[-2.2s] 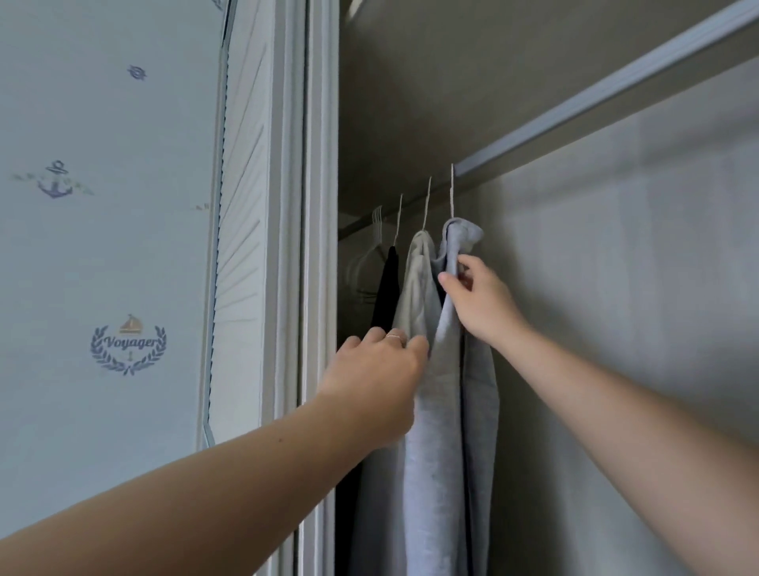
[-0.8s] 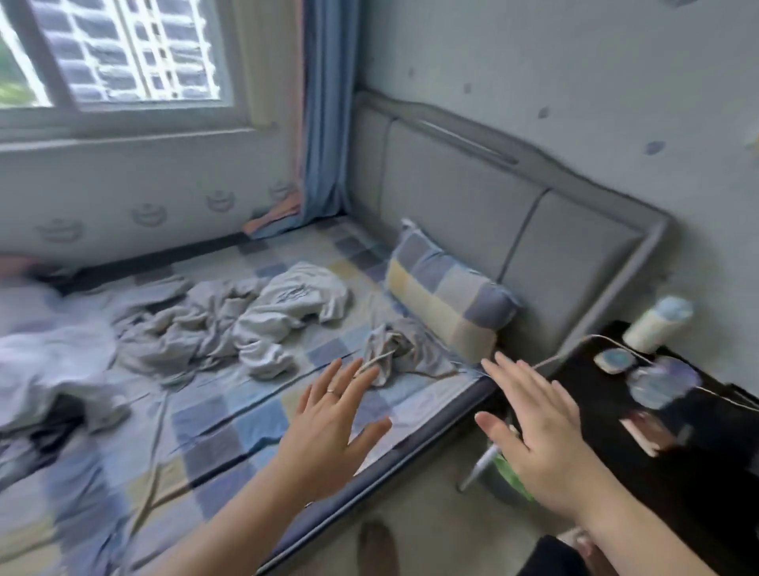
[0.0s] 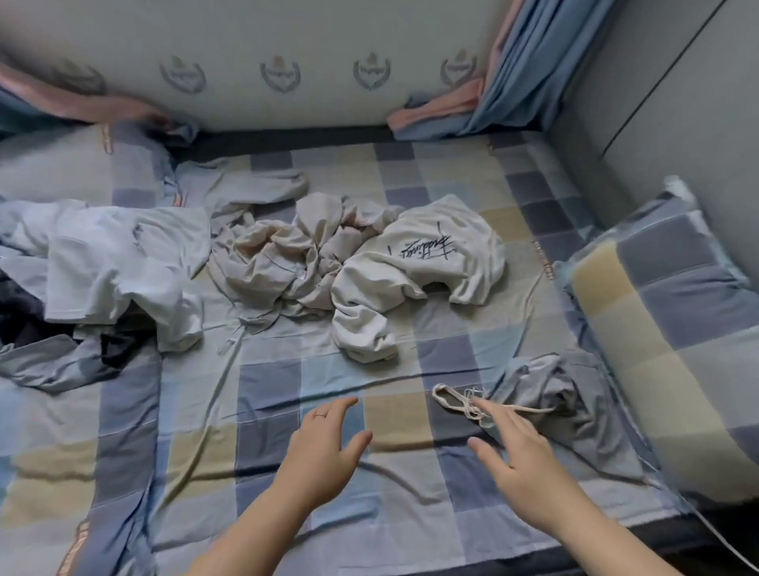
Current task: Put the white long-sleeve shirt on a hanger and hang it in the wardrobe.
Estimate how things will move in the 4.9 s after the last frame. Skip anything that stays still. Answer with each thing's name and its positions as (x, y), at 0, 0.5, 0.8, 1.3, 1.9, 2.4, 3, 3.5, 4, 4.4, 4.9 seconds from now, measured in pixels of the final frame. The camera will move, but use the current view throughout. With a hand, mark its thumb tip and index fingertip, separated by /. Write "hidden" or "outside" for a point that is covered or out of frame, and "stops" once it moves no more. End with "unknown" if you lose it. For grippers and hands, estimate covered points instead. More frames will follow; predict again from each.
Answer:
white long-sleeve shirt: (413, 264) (407, 278) (396, 289) (393, 387) (405, 361) (391, 383) (397, 451) (396, 511) (446, 454) (531, 450) (512, 565)
left hand: (368, 430)/(357, 395) (352, 330)/(336, 311) (352, 373)/(357, 357) (335, 542)/(345, 513) (371, 379)/(364, 373) (367, 491)/(365, 486) (331, 401)/(330, 400) (474, 419)/(479, 444) (459, 427)/(449, 336) (529, 474)/(507, 464) (670, 474)/(710, 494)
right hand: (469, 442)/(466, 400) (357, 355)/(374, 320) (387, 372)/(375, 363) (380, 545)/(373, 554) (376, 349)/(392, 328) (383, 401)/(381, 398) (471, 436)/(428, 417) outside/(454, 425) (550, 393)/(523, 372) (719, 288)/(656, 275) (567, 527)/(550, 402)

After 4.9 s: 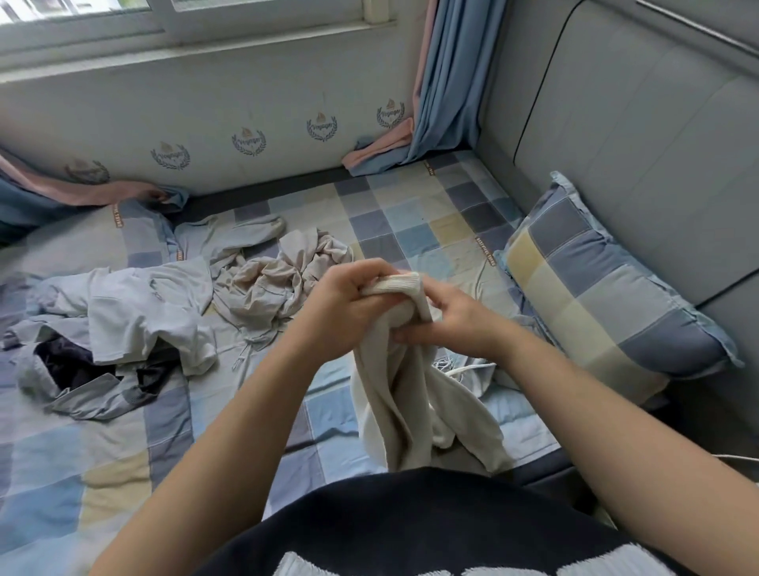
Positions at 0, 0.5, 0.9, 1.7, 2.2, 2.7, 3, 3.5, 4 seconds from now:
white long-sleeve shirt: (406, 386) (408, 298) (387, 312) (323, 315) (429, 362) (372, 365) (369, 379) (392, 380) (371, 370)
left hand: (404, 290)/(410, 290) (384, 317)/(383, 312) (317, 234)/(340, 234) (214, 199)/(243, 218) (403, 324)/(369, 310) (312, 313)/(329, 316) (322, 291)/(337, 288) (359, 337)/(352, 353) (319, 292)/(329, 310)
right hand: (396, 333)/(380, 285) (391, 172)/(396, 186) (441, 175)/(458, 137) (422, 306)/(421, 327) (391, 215)/(381, 245) (400, 323)/(393, 307) (382, 406)/(380, 402) (410, 290)/(405, 293) (412, 330)/(404, 343)

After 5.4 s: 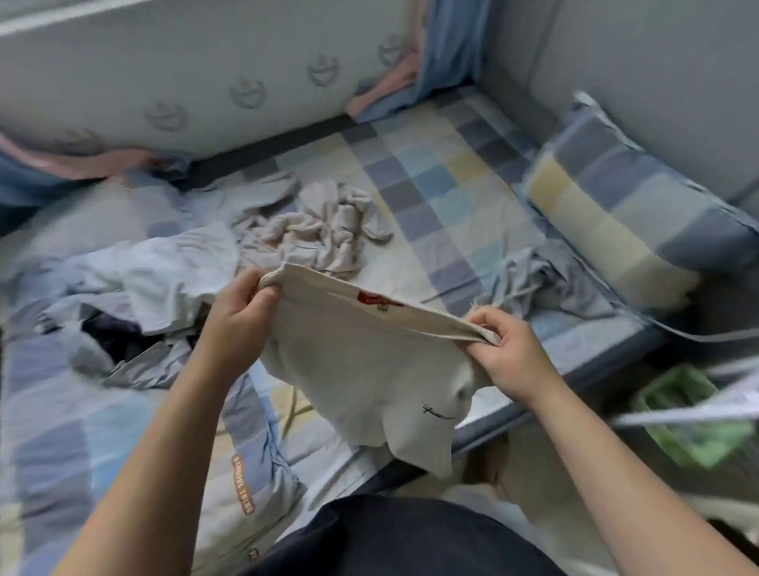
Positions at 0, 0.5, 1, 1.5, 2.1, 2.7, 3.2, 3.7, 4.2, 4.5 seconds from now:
white long-sleeve shirt: (374, 368) outside hidden hidden hidden hidden hidden hidden hidden hidden
left hand: (273, 284)/(280, 297) (577, 509)/(546, 512) unknown
right hand: (462, 346)/(461, 342) outside unknown

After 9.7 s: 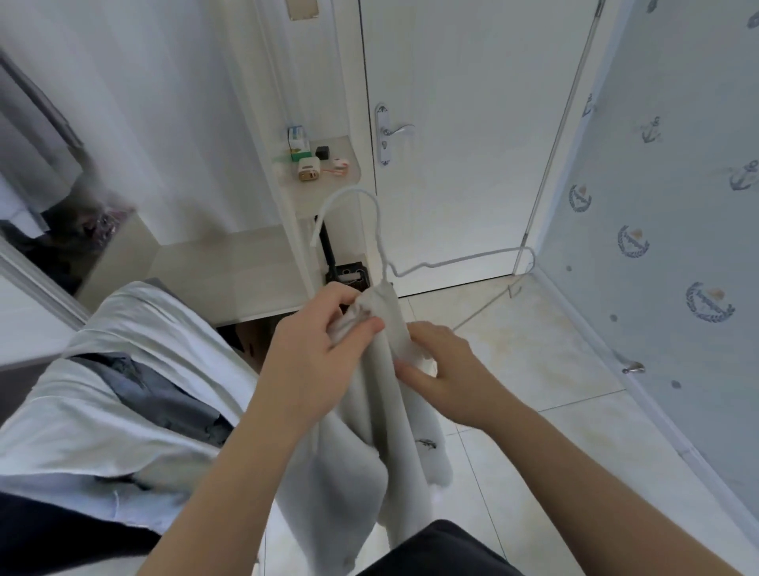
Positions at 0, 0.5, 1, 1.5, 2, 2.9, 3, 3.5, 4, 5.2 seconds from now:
white long-sleeve shirt: (362, 439) (324, 448) (315, 452) (350, 447) (409, 434) (367, 451) (364, 455) (389, 472) (364, 447) (361, 361)
white wire hanger: (397, 291) (345, 303) (295, 347) (375, 349) (448, 349) (446, 367) (436, 374) (414, 383) (341, 313) (319, 221)
left hand: (377, 318)/(367, 318) (312, 329)/(312, 350) (243, 364)/(253, 359) (329, 355)/(351, 348) (257, 337)/(282, 334) (220, 352)/(234, 336) (230, 352)/(254, 340) (275, 360)/(293, 350) (225, 331)/(234, 339) (224, 238)/(225, 236)
right hand: (394, 363)/(387, 344) (366, 401)/(375, 412) (438, 378)/(438, 372) (372, 339)/(394, 346) (441, 320)/(476, 351) (439, 337)/(478, 374) (429, 348)/(468, 385) (390, 356)/(418, 393) (491, 379)/(480, 373) (425, 232)/(440, 258)

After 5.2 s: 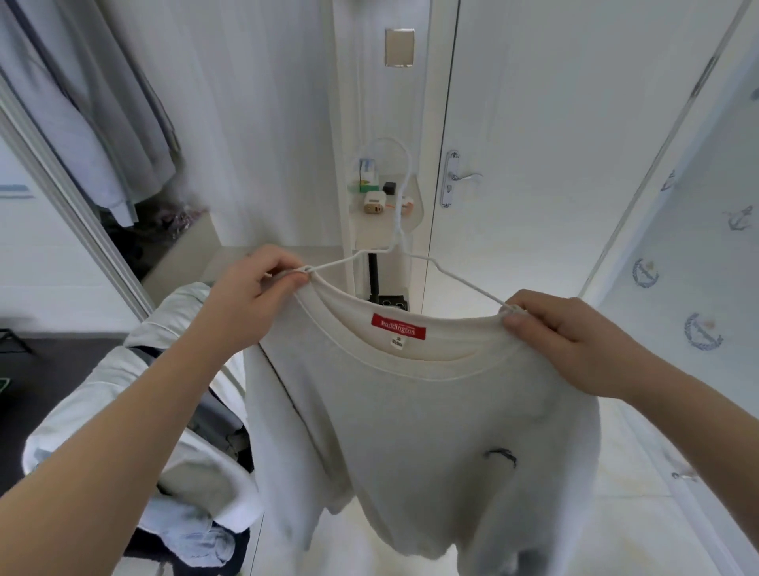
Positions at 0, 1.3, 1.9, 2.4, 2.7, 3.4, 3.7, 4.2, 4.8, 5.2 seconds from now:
white long-sleeve shirt: (415, 433) outside outside outside outside outside outside outside hidden hidden
white wire hanger: (397, 279) outside outside outside outside outside outside outside hidden hidden
left hand: (301, 276)/(305, 276) outside outside outside outside outside outside outside unknown
right hand: (508, 313)/(516, 340) outside outside outside outside outside outside outside outside unknown

